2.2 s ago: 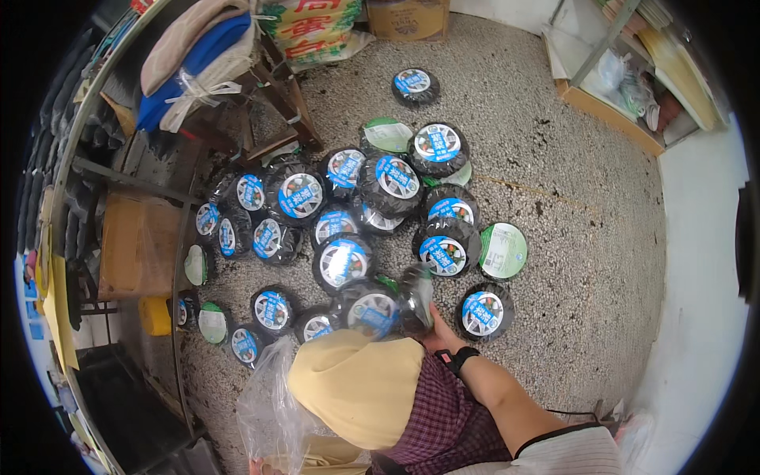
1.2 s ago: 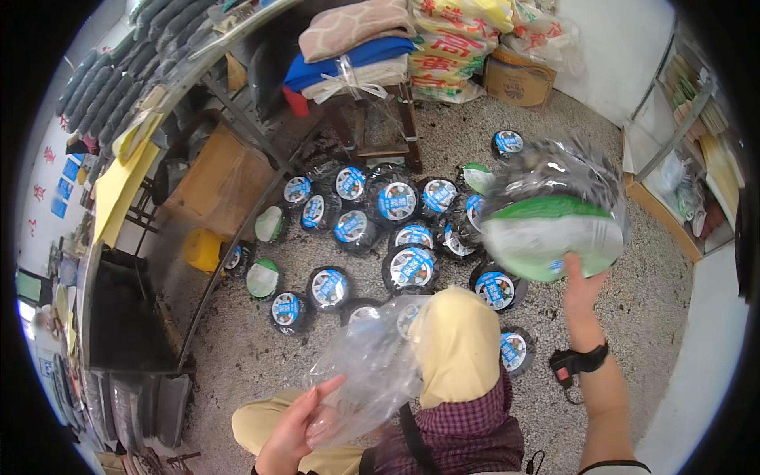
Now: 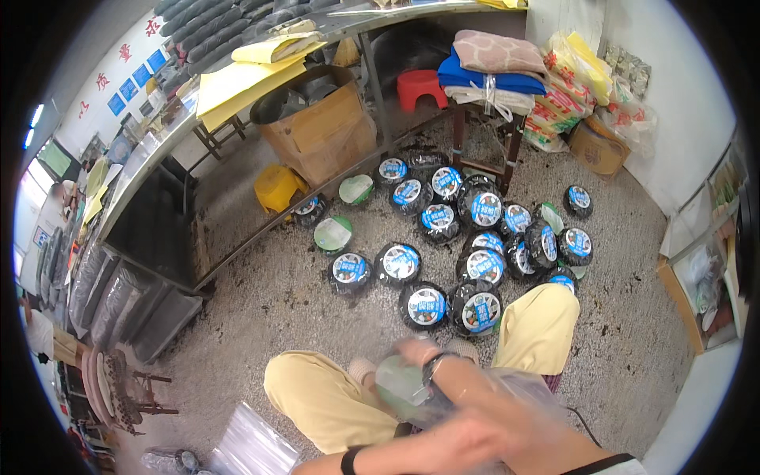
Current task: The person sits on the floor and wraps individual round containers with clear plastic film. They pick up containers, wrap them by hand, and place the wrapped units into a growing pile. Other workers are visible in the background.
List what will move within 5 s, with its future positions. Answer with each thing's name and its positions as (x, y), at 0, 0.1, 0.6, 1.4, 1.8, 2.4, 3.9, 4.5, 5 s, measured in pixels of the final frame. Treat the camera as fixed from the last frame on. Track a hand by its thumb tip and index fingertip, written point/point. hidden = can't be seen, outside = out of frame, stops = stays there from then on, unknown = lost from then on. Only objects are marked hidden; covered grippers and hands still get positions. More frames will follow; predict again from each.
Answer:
clear plastic bag: (445, 398) (449, 401) (406, 339) (381, 340) (436, 388) (435, 394) (392, 371) (385, 372) (411, 373)
round seaweed pack, green label: (404, 382) (399, 375) (399, 321) (408, 340) (414, 352) (410, 357) hidden hidden hidden
round black seaweed pack: (438, 221) (438, 221) (438, 221) (434, 293) (439, 423) (446, 435) (390, 384) (384, 383) hidden
round black seaweed pack: (477, 311) (477, 311) (477, 311) (477, 311) (477, 311) (477, 311) (477, 311) (448, 277) (433, 409)
left hand: (493, 451)/(509, 443) (478, 387)/(488, 377) (376, 345)/(379, 344) (343, 306)/(344, 294) (421, 424)/(439, 395) (436, 445)/(452, 414) (357, 375)/(362, 381) (357, 384)/(359, 386) (388, 410)/(378, 389)
right hand: (395, 364)/(391, 354) (401, 370)/(398, 360) (456, 239)/(449, 223) (452, 263)/(437, 249) (477, 427)/(470, 400) outside (481, 304)/(486, 293) (459, 291)/(471, 269) (459, 415)/(452, 351)

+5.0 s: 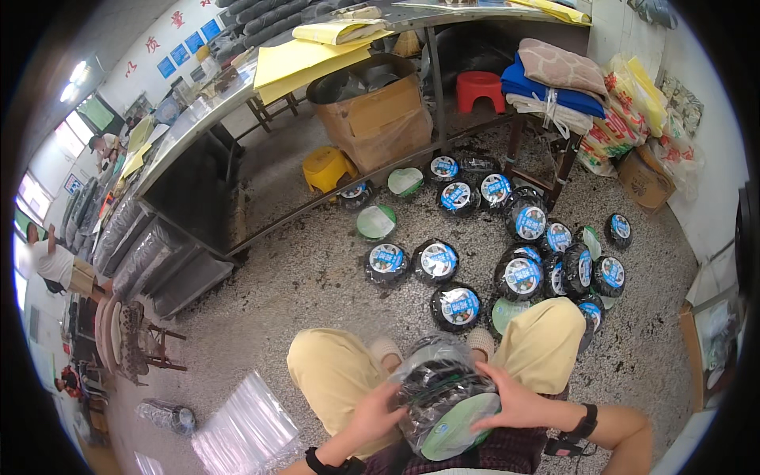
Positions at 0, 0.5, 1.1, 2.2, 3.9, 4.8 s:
clear plastic bag: (437, 374) (433, 369) (419, 365) (429, 354) (416, 348) (426, 374)
round black seaweed pack: (451, 413) (451, 397) (432, 361) hidden hidden hidden
round black seaweed pack: (520, 275) (520, 275) (520, 275) (516, 275) (419, 345) (430, 376)
round seaweed pack, green label: (508, 315) (508, 315) (508, 315) (508, 315) (435, 340) hidden
round black seaweed pack: (588, 315) (588, 315) (588, 315) (588, 315) (588, 315) (568, 332)
left hand: (405, 405)/(400, 383) (393, 383)/(392, 366) (376, 352)/(385, 350) (393, 332)/(398, 348) (360, 312)/(373, 320) (399, 374)/(393, 374)
right hand: (474, 424)/(483, 360) (490, 394)/(495, 338) (423, 382)/(417, 367) (517, 302)/(525, 286) (438, 367)/(442, 353) (573, 343)/(581, 343)

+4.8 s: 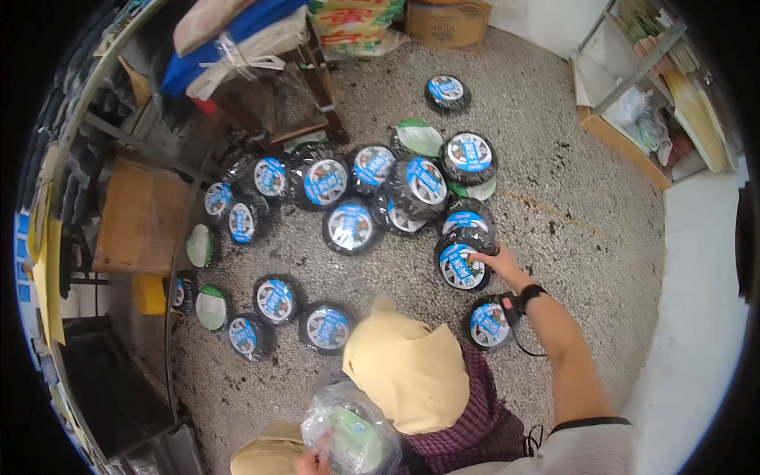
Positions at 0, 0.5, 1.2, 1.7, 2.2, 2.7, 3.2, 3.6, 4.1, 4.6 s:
clear plastic bag: (350, 430) (341, 442) outside outside outside outside outside (315, 427) (288, 439) outside
round black seaweed pack: (463, 261) (478, 319) outside outside outside outside outside outside (310, 474) (283, 463)
round black seaweed pack: (489, 323) (451, 372) outside hidden hidden hidden hidden hidden hidden hidden
round black seaweed pack: (419, 185) (419, 185) (419, 185) (419, 185) (419, 185) (419, 185) (419, 185) (419, 191) (472, 144) (371, 115)
round black seaweed pack: (469, 157) (469, 157) (469, 157) (469, 157) (469, 157) (469, 157) (469, 157) (469, 157) (469, 173) (261, 235)
left hand: (327, 454)/(326, 453) (322, 457)/(321, 448) outside/(267, 468) outside outside outside outside (299, 466)/(300, 451) outside outside
right hand: (480, 260)/(491, 247) (492, 318)/(507, 320) outside/(361, 474) (377, 468)/(367, 454) outside/(409, 473) outside/(365, 460) (410, 399)/(396, 360) (431, 195)/(425, 204) (485, 151)/(476, 160) (424, 198)/(341, 191)

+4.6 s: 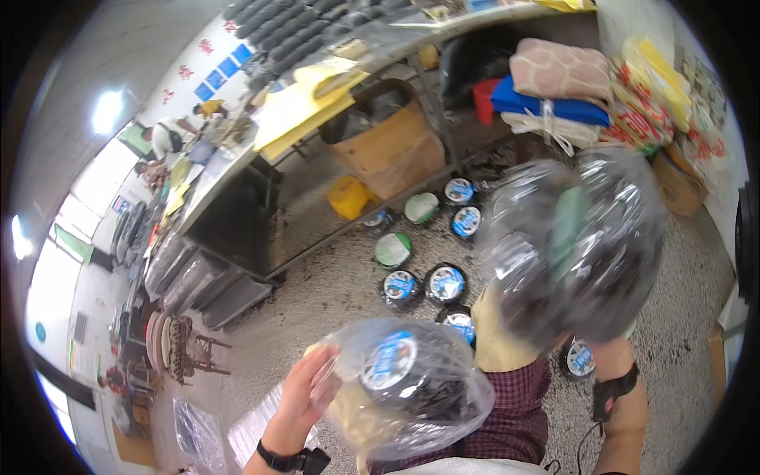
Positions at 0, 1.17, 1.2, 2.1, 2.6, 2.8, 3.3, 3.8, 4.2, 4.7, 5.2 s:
clear plastic bag: (404, 386) (472, 326) (473, 326) (431, 387) (447, 375) (452, 374) (416, 362) (429, 360) (422, 355) (426, 352) (309, 402)
round black seaweed pack: (612, 243) hidden hidden (371, 417) (372, 404) (387, 409) (350, 398) (358, 389) (353, 388) (350, 373) hidden
left hand: (320, 349)/(336, 349) (383, 410)/(409, 394) (391, 409)/(417, 392) (313, 382)/(337, 367) (371, 400)/(368, 362) (388, 390)/(394, 378) (333, 376)/(324, 371) (332, 399)/(341, 391) (329, 384)/(331, 364) (333, 405)/(324, 396) outside

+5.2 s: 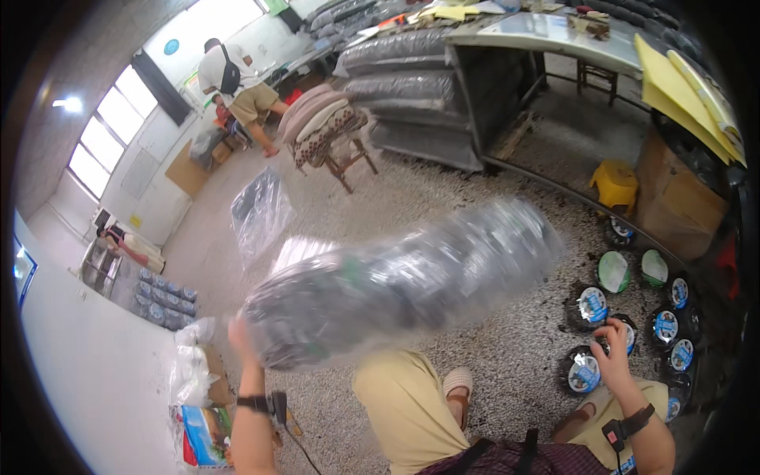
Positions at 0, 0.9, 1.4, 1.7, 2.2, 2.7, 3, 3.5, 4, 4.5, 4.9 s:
clear plastic bag: (401, 285) (253, 302) stops
clear plastic bag: hidden (409, 308) (467, 282) (573, 328) (605, 411) (602, 450) (606, 434) (651, 394) (670, 414) (633, 404) (625, 442)
round seaweed pack, green label: (653, 466) (653, 466) (653, 466) (653, 466) (653, 466) (653, 466) (653, 466) outside hidden (606, 392) (594, 419)
left hand: (257, 326)/(257, 320) (427, 353)/(423, 343) (528, 311)/(508, 304) (541, 403)/(525, 406) (563, 435)/(559, 431) (590, 381)/(589, 384) (633, 365)/(639, 381) (678, 346)/(674, 358) (681, 382)/(676, 386) (665, 432)/(662, 433) (649, 470)/(652, 467)
right hand: (593, 350)/(598, 338) (557, 416)/(559, 415) (557, 356)/(552, 348) (611, 394)/(604, 394) (584, 441)/(578, 442) outside unknown

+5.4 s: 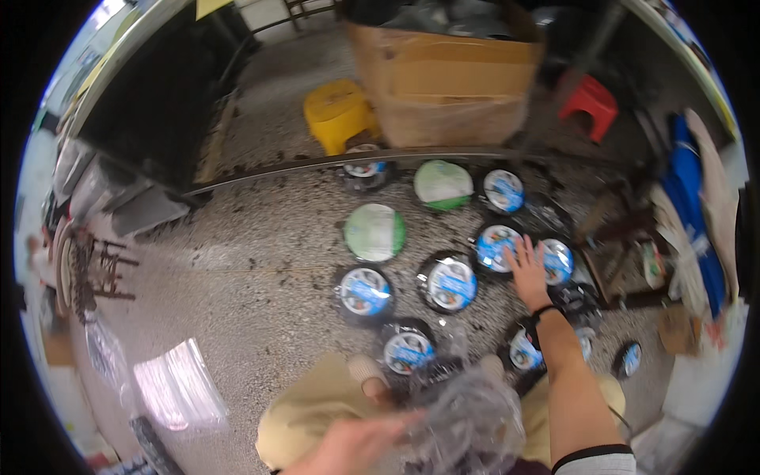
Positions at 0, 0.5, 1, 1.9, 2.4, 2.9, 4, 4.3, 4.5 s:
clear plastic bag: (463, 416) (420, 375) (416, 386) (431, 376) (434, 410) outside (463, 428) (431, 457) outside
round black seaweed pack: (499, 249) (371, 237) (432, 385) hidden hidden hidden hidden hidden hidden
round seaweed pack, green label: (375, 233) (383, 254) (399, 295) hidden hidden hidden hidden hidden hidden
round black seaweed pack: (449, 284) (449, 284) (443, 276) (432, 263) (460, 224) outside (456, 453) hidden hidden
round seaweed pack, green label: (444, 184) (444, 184) (444, 184) (444, 184) (427, 200) hidden hidden hidden hidden
round black seaweed pack: (365, 293) (365, 293) (365, 293) (365, 293) (365, 293) (365, 293) (386, 261) (518, 415) hidden
round black seaweed pack: (407, 349) (407, 349) (407, 349) (407, 349) (407, 349) (407, 349) (376, 295) outside outside
left hand: (397, 429)/(409, 414) (399, 439)/(416, 423) (321, 369)/(350, 362) (380, 421)/(411, 430) (395, 421)/(422, 423) outside (400, 457)/(417, 458) (360, 401)/(387, 383) outside
right hand: (516, 276)/(506, 247) (395, 230)/(403, 229) (469, 387)/(462, 355) (453, 253)/(451, 258) (495, 221)/(482, 221) outside/(463, 449) (400, 286)/(402, 285) outside/(549, 434) outside

